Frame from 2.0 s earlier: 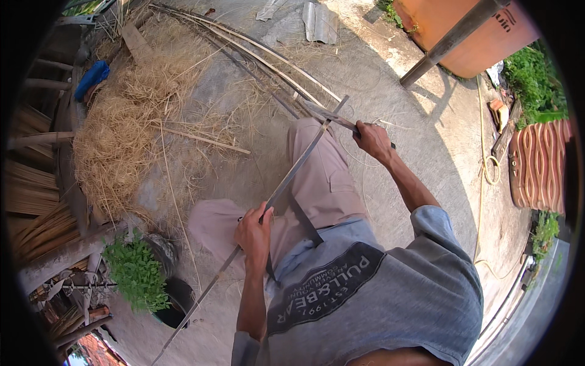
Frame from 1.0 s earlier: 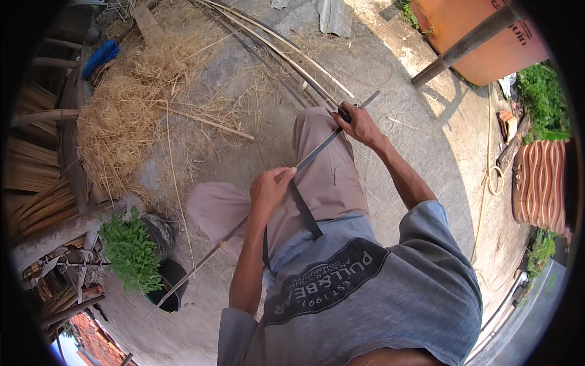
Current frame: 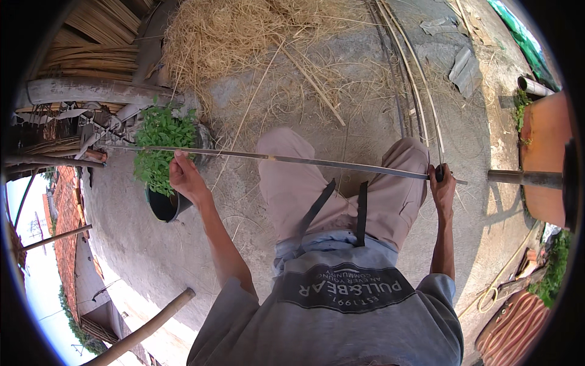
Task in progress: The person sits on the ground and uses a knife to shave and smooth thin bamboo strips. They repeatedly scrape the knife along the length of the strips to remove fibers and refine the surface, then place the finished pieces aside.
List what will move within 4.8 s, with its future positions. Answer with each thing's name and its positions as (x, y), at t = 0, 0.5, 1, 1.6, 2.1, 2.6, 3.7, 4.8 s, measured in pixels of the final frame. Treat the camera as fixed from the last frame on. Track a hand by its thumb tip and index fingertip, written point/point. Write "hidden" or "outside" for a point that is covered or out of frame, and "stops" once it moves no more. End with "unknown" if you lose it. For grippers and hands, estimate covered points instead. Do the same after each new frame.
knife with black handle: (440, 167) (442, 164) (458, 163) (459, 161) (454, 162) (458, 159) (455, 163) (465, 172)
long thin bamboo strip: (288, 159) (274, 159) (271, 182) (266, 208) (286, 202) (306, 219) (295, 178) (314, 71)
left hand: (183, 151)/(195, 153) (219, 155)/(228, 155) (185, 193)/(195, 191) (154, 216)/(166, 212) (208, 207)/(215, 209) (284, 223)/(284, 225) (241, 194)/(242, 173) (376, 64)/(379, 55)
right hand: (431, 166)/(438, 174) (435, 164)/(441, 171) (453, 161)/(457, 170) (451, 161)/(455, 169) (449, 163)/(452, 171) (451, 158)/(454, 166) (450, 160)/(454, 169) (458, 166)/(453, 170)

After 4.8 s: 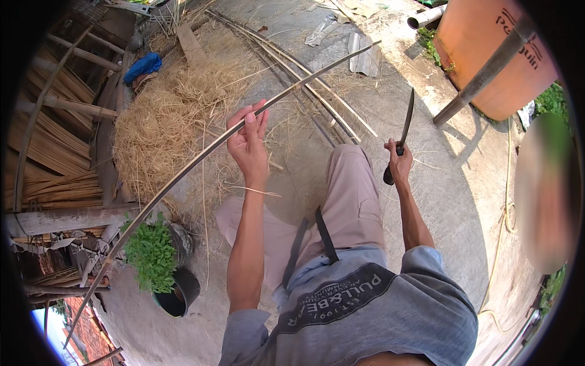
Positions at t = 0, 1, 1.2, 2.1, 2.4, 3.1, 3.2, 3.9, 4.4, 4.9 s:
knife with black handle: (402, 139) (445, 185) (439, 177) (385, 143) (381, 144) (387, 164) (371, 175) (347, 211) (385, 160) (383, 150)
long thin bamboo strip: (210, 148) (189, 18) (137, 62) (284, 198) (313, 218) (318, 208) (316, 209) (312, 208) (311, 205) (294, 219)
left hand: (249, 115)/(250, 106) outside (80, 35)/(81, 32) (282, 202)/(286, 197) (301, 233)/(303, 227) (314, 207)/(311, 220) (303, 213)/(300, 226) (301, 220)/(295, 226) (282, 236)/(277, 241) (229, 281)/(227, 282)
right hand: (392, 139)/(392, 146) (434, 180)/(430, 184) (431, 175)/(427, 180) (375, 156)/(383, 150) (386, 163)/(395, 153) (385, 182)/(391, 180) (385, 180)/(390, 178) (365, 219)/(371, 209) (391, 180)/(397, 176) (389, 169)/(395, 166)

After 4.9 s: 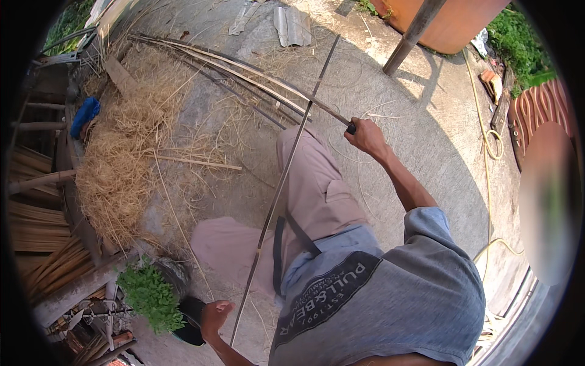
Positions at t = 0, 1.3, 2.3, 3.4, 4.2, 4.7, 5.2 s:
knife with black handle: (336, 116) (377, 90) (343, 111) (341, 93) (343, 100) (339, 86) (331, 100)
long thin bamboo strip: (269, 215) (275, 220) (284, 205) (279, 220) (282, 213) (287, 216) (284, 201)
left hand: (229, 298)/(228, 300) (262, 257)/(263, 260) (289, 201)/(285, 200) (279, 223)/(283, 228) (279, 214)/(286, 227) (282, 221)/(291, 231) (282, 206)/(282, 212)
right hand: (349, 133)/(355, 129) (367, 101)/(373, 102) (349, 132)/(354, 129) (347, 108)/(352, 106) (341, 116)/(346, 120) (333, 93)/(330, 97) (343, 116)/(349, 114)

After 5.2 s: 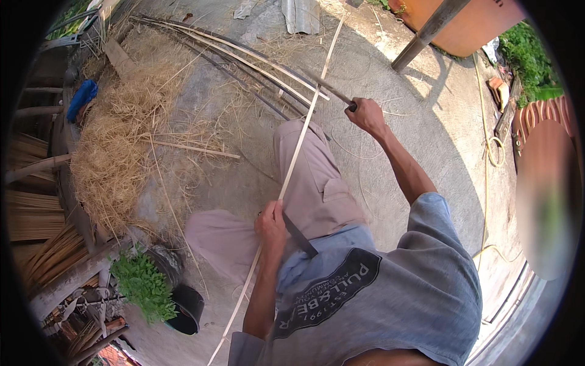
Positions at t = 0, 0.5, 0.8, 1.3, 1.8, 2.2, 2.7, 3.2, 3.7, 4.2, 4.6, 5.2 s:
knife with black handle: (336, 93) (373, 80) (336, 93) (319, 144) (322, 131) (345, 89) (339, 113) (307, 142) (369, 99) (328, 131) stops
long thin bamboo strip: (282, 196) (274, 204) (284, 218) (291, 185) (281, 205) (278, 224) (271, 201) (285, 200) (238, 259) (219, 231) (230, 232) (236, 218)
left hand: (279, 201)/(280, 206) (258, 250)/(259, 253) (273, 234)/(277, 235) (296, 182)/(298, 195) (281, 204)/(286, 216) (272, 234)/(277, 244) (280, 178)/(286, 174) (295, 161)/(292, 153) (249, 226)/(246, 219) (226, 211)/(220, 204) (235, 209)/(240, 200) (254, 210)/(259, 204)
right hand: (348, 111)/(354, 109) (369, 91)/(375, 94) (347, 111)/(352, 110) (336, 152)/(342, 146) (337, 140)/(343, 135) (352, 105)/(358, 105) (331, 120)/(338, 130) (327, 144)/(333, 138) (364, 104)/(377, 106) (241, 151)/(248, 147) (234, 162)/(250, 166) (233, 170)/(250, 176)

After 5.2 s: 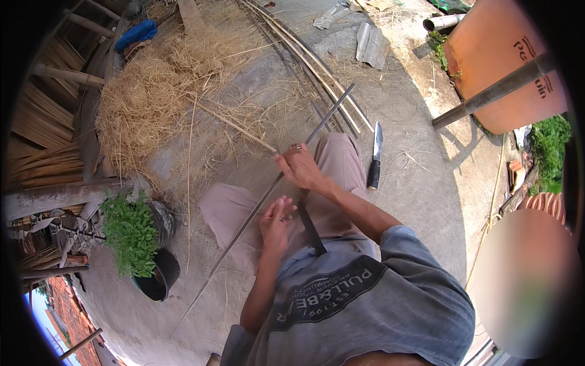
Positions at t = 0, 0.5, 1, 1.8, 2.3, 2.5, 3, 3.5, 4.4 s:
long thin bamboo strip: (261, 202) (252, 212) (233, 185) (251, 62) (269, 68) (275, 69) (288, 53) (272, 43) hidden
left hand: (280, 201)/(285, 198) (238, 248)/(238, 219) (351, 193)/(364, 178) (311, 125)/(314, 123) (315, 111)/(311, 104) (318, 107)/(314, 100) (307, 74)/(297, 60) (300, 87)/(287, 68) (240, 190)/(243, 182)
right hand: (277, 158)/(288, 170) (342, 117)/(356, 131) (459, 163)/(457, 166) (324, 140)/(324, 134) (350, 173)/(354, 165) (384, 203)/(393, 190) (377, 215)/(381, 227) (344, 167)/(346, 182) (229, 86)/(226, 79)

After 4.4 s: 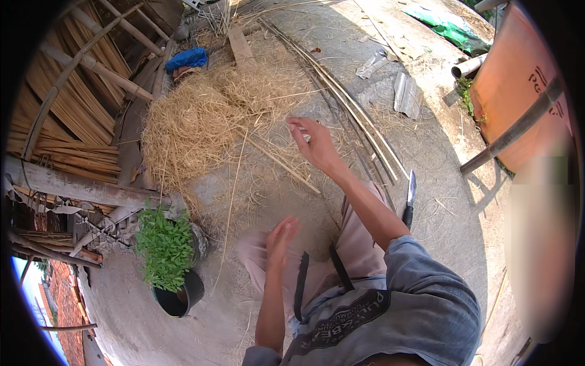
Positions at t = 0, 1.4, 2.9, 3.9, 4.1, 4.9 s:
knife with black handle: (409, 201) (409, 201) (412, 203) (405, 185) (387, 192) (402, 165)
long pale bamboo strip: hidden (367, 109) (356, 115) (387, 160) stops
left hand: (288, 224)/(289, 217) (320, 232)/(319, 228) (336, 207)/(338, 208) (355, 231)/(356, 232) (347, 236)/(350, 241) (344, 243)/(345, 249)
right hand: (293, 128)/(290, 121) (407, 192)/(404, 201) (403, 216)/(410, 220) (402, 198)/(407, 199) (394, 213)/(399, 207) (406, 185)/(411, 183)

